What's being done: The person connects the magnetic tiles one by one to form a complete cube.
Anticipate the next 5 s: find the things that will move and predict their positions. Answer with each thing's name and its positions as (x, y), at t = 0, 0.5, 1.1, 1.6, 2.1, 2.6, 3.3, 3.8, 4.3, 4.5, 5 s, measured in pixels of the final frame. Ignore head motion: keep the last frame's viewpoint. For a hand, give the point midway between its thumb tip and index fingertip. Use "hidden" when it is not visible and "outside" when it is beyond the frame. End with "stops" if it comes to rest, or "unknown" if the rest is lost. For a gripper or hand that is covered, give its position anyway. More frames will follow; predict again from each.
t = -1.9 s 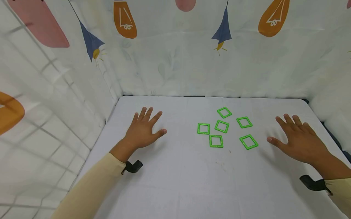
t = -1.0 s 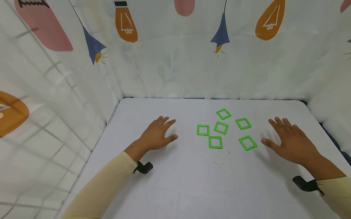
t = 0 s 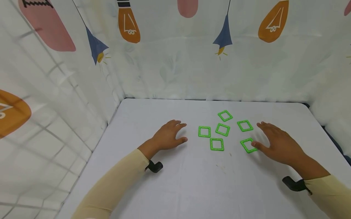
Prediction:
green square magnetic tile: (205, 132) (205, 132) (205, 132) (205, 132) (205, 132) (205, 132) (204, 132) (204, 132) (202, 134) (201, 136) (200, 141)
left hand: (181, 133) (184, 133) (188, 133) (190, 132) (192, 132) (193, 131) (195, 132) (195, 132) (192, 134) (191, 136) (190, 141)
right hand: (252, 135) (245, 136) (237, 138) (233, 139) (227, 140) (224, 142) (222, 143) unknown

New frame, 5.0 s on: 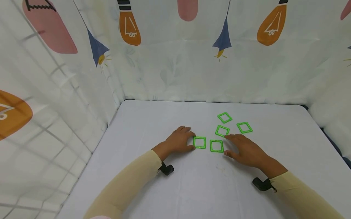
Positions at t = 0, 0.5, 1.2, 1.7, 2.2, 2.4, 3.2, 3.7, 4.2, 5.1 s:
green square magnetic tile: (200, 142) (200, 148) (201, 153) (202, 155) stops
green square magnetic tile: (217, 146) (217, 146) (217, 146) (217, 146) (217, 146) (217, 145) (218, 147) (216, 146) (213, 145) (208, 145)
left hand: (190, 142) (190, 148) (191, 153) (192, 155) (193, 156) unknown

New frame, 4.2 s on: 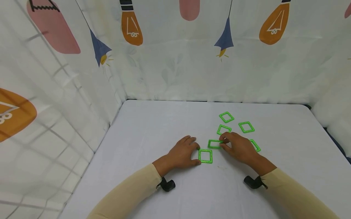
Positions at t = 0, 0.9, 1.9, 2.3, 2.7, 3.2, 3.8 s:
green square magnetic tile: (215, 144) (210, 144) (206, 146) stops
right hand: (216, 146) (211, 145) (207, 147) stops

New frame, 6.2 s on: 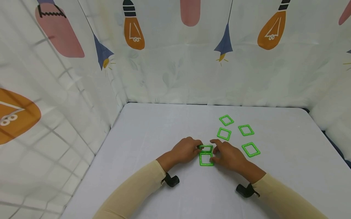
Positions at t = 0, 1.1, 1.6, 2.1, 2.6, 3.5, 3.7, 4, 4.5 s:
left hand: (197, 151) (196, 156) (195, 159) (195, 162) stops
right hand: (206, 153) (208, 152) (208, 150) (208, 147) (208, 147) (224, 134) stops

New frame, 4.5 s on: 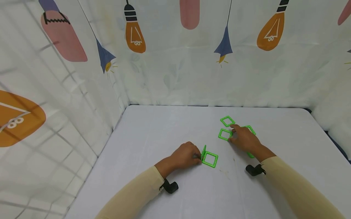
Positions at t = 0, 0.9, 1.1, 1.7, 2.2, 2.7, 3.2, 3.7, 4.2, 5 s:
green square magnetic tile: (225, 134) (226, 133) (226, 134) (225, 136) (223, 137) (220, 141) (217, 144) (214, 145) (213, 148) (212, 149)
right hand: (226, 133) (224, 135) (224, 135) (225, 135) (224, 137) (220, 142) (217, 145) (215, 147) (213, 150) (212, 152)

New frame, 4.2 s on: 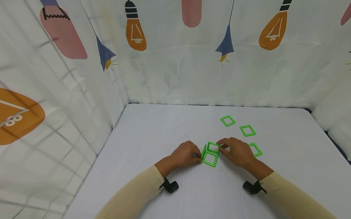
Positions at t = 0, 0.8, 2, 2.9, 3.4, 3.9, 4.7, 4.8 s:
green square magnetic tile: (214, 148) (213, 148) (213, 149) (212, 148) (209, 148) (207, 148) (205, 149) (205, 149)
left hand: (197, 162) (197, 163) (196, 163) (198, 165) (195, 159) (196, 153) (197, 158) (197, 159)

